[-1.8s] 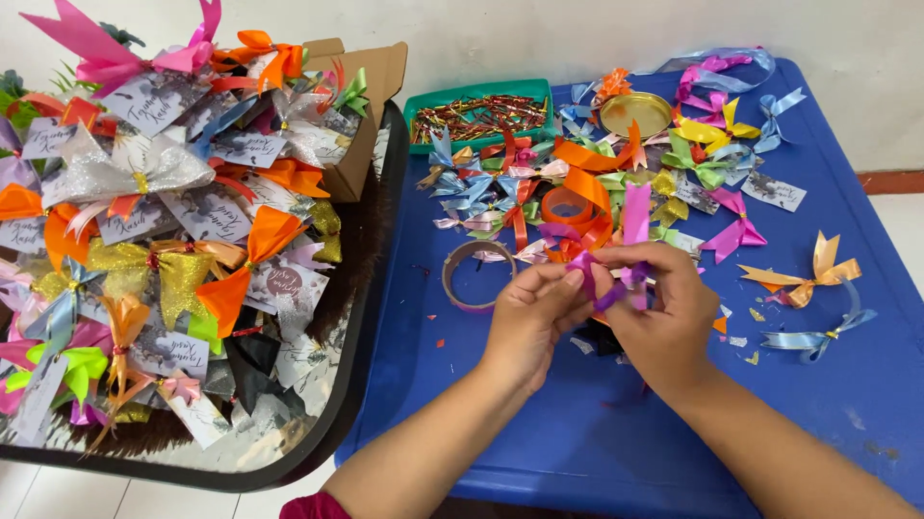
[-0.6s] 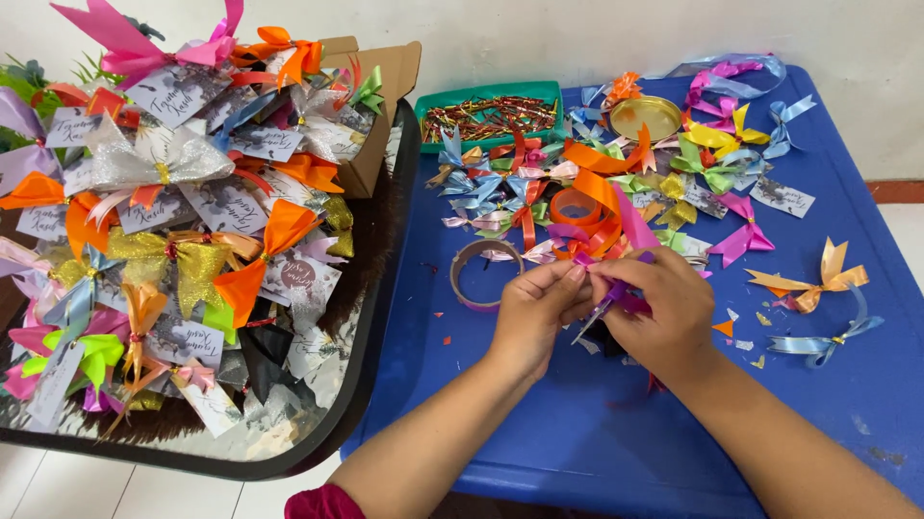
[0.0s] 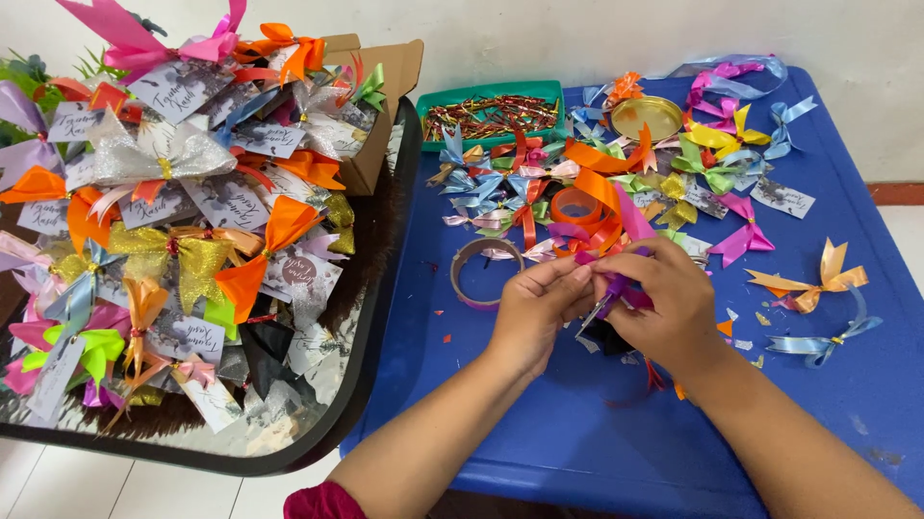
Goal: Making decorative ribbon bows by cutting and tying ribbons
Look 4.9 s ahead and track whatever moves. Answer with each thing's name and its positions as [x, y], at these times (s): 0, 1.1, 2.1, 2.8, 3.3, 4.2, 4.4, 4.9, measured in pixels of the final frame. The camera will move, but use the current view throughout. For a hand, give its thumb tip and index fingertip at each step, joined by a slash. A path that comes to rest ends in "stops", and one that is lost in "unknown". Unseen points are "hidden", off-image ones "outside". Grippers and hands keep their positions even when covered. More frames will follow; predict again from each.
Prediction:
pink satin ribbon: [606, 254] [592, 332] [573, 341] [571, 350] [572, 350] [577, 353] [574, 350] [570, 349]
purple-handled scissors: [608, 298] [657, 261] [603, 283] [598, 289] stops
left hand: [590, 271]/[594, 260] [596, 273]/[598, 283] [568, 257]/[569, 257] [578, 264]/[577, 264] [577, 266]/[576, 266] [576, 271]/[570, 278] [575, 270]/[573, 278] [570, 267]/[567, 272]
right hand: [590, 270]/[594, 260] [592, 282]/[626, 258] [578, 321]/[568, 298] [586, 326]/[585, 326] [590, 331]/[597, 334] [584, 347]/[598, 348] [587, 348]/[602, 347] [580, 337]/[603, 351]

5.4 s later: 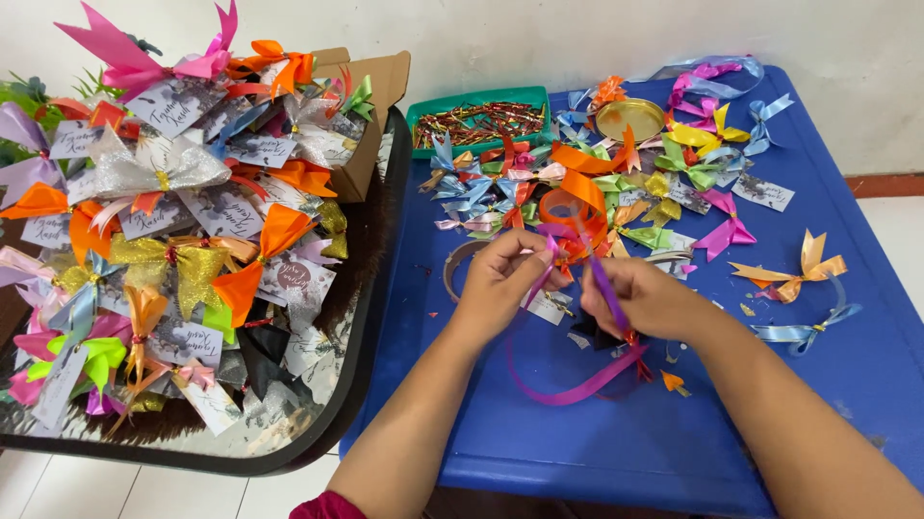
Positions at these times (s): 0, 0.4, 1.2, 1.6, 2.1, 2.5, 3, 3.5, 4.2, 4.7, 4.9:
pink satin ribbon: [556, 339] [523, 302] [547, 339] [542, 341] [582, 370] [577, 388] [563, 413] [567, 354] [559, 247] [569, 265] [567, 283]
purple-handled scissors: [601, 278] [635, 238] [618, 260] [653, 234] stops
left hand: [551, 249]/[554, 253] [513, 226]/[554, 242] [556, 257]/[549, 251] [557, 258]/[551, 255] [608, 318]/[609, 315] [622, 326]/[623, 323] [648, 351]/[645, 345] [584, 288]/[590, 286] [506, 234]/[506, 243] [546, 260]/[548, 263] [551, 264]/[552, 269]
right hand: [573, 309]/[591, 314] [639, 259]/[660, 193] [609, 282]/[674, 207] [686, 226]/[693, 231] [699, 257]/[673, 209] [689, 245]/[665, 212] [684, 249]/[667, 221] [599, 265]/[594, 257] [647, 232]/[644, 246] [633, 226]/[597, 239] [601, 296]/[603, 311]

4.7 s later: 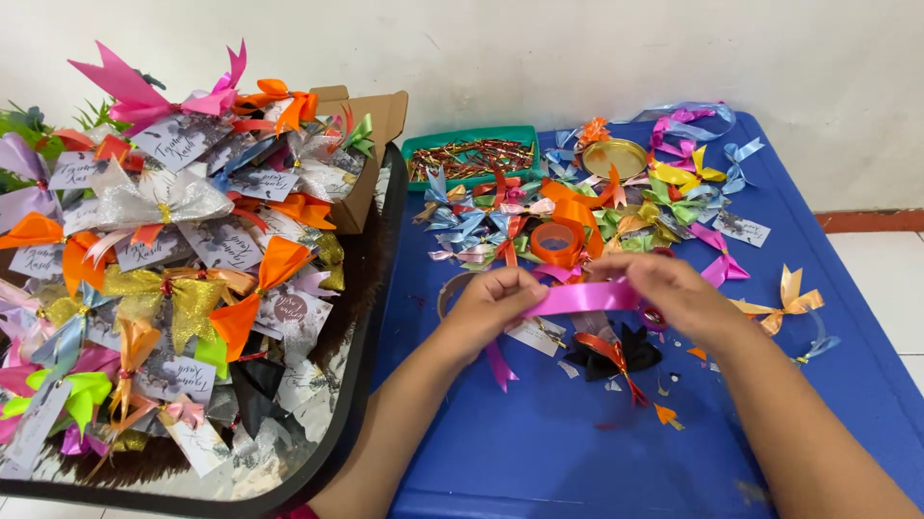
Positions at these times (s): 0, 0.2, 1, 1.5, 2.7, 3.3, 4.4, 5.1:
pink satin ribbon: [566, 298] [565, 316] [567, 287] [561, 295] [555, 287] [567, 323] [568, 338] [578, 351]
left hand: [544, 294]/[545, 296] [549, 297]/[550, 302] [561, 305]/[559, 304] [560, 296]/[545, 280] [556, 299]/[549, 298] [568, 326]/[565, 307] [569, 339]/[561, 317] [565, 352]/[572, 302]
right hand: [628, 261]/[592, 273] [599, 329]/[600, 344] [575, 304]/[572, 306] [567, 315]/[562, 309] [559, 327]/[562, 297] [576, 320]/[569, 308] [572, 347]/[577, 327] [575, 348]/[580, 337]

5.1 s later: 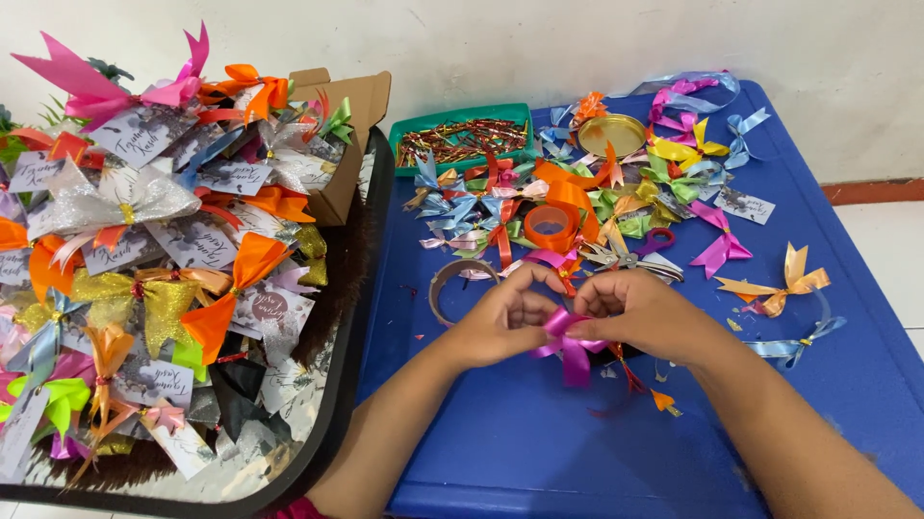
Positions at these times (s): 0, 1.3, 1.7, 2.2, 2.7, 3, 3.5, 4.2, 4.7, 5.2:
pink satin ribbon: [569, 340] [550, 277] [550, 282] [553, 285] [552, 287] [556, 289] [559, 294] [558, 301] stops
left hand: [555, 341]/[561, 289] [548, 275]/[541, 264] [545, 274]/[538, 265] [548, 280]/[539, 266] [545, 280]/[537, 268] [546, 283]/[540, 273] [552, 288]/[546, 275] [556, 298]/[550, 285] [538, 288]/[552, 273] [552, 295]/[551, 279]
right hand: [566, 337]/[572, 325] [556, 285]/[563, 285] [554, 287]/[565, 288] [561, 287]/[566, 287] [555, 283]/[554, 288] [562, 277]/[560, 297] [574, 269]/[568, 275] [555, 288]/[557, 287] [567, 281]/[570, 279] [559, 285]/[559, 284]

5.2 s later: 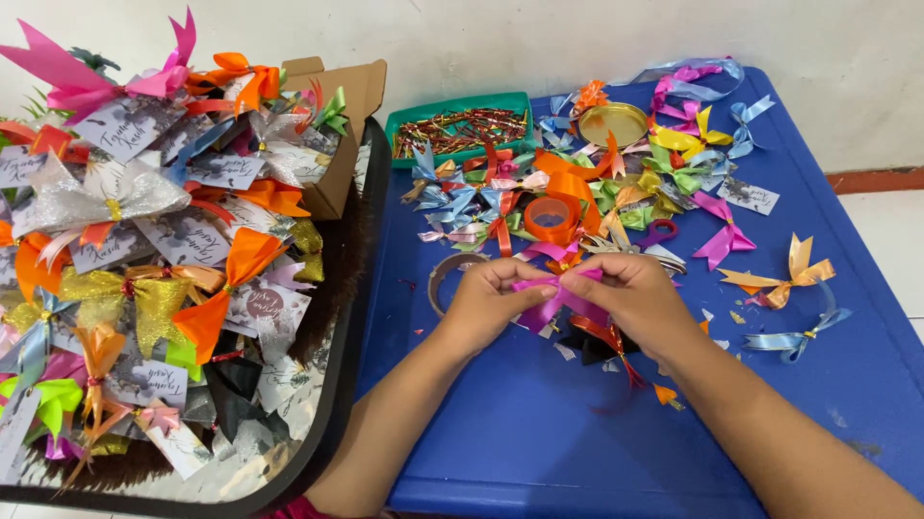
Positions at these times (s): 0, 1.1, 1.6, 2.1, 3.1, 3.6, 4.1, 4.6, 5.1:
pink satin ribbon: [559, 296] [449, 206] [458, 208] [534, 259] [549, 269] [550, 274] [563, 321] stops
gold twist tie: hidden [536, 306] [550, 311] [547, 280] [539, 273] [539, 272] [554, 309] [557, 315] [556, 307]
left hand: [553, 289]/[552, 272] [431, 212]/[426, 208] [443, 213]/[437, 209] [532, 267]/[532, 250] [538, 270]/[541, 252] [541, 272]/[541, 254] [545, 316]/[555, 303] [548, 323]/[557, 321] [547, 320]/[558, 323]
right hand: [560, 279]/[560, 278] [542, 331]/[542, 315] [567, 322]/[551, 310] [553, 283]/[547, 281] [549, 296]/[542, 294] [546, 287]/[548, 275] [561, 308]/[561, 308] [564, 297]/[563, 301] [562, 294]/[560, 299]

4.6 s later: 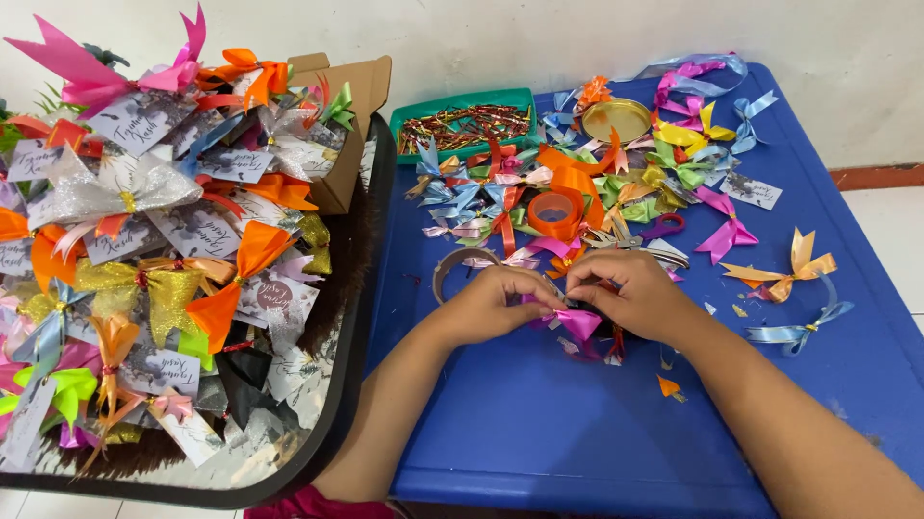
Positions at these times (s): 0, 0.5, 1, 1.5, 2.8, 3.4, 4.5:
pink satin ribbon: [573, 323] [571, 319] [559, 294] [551, 301] [564, 269] [577, 290] [561, 263]
gold twist tie: [562, 307] [561, 299] [560, 288] [557, 291] [555, 269] [569, 292] [549, 266]
left hand: [553, 315]/[563, 313] [552, 312]/[563, 315] [554, 297]/[562, 277] [553, 294]/[560, 282] [547, 274]/[550, 264] [543, 291]/[544, 281] [544, 264]/[550, 260]
right hand: [569, 289]/[568, 293] [567, 286]/[565, 291] [569, 270]/[566, 271] [567, 276]/[565, 277] [561, 280]/[559, 261] [559, 304]/[568, 300] [556, 281]/[548, 266]

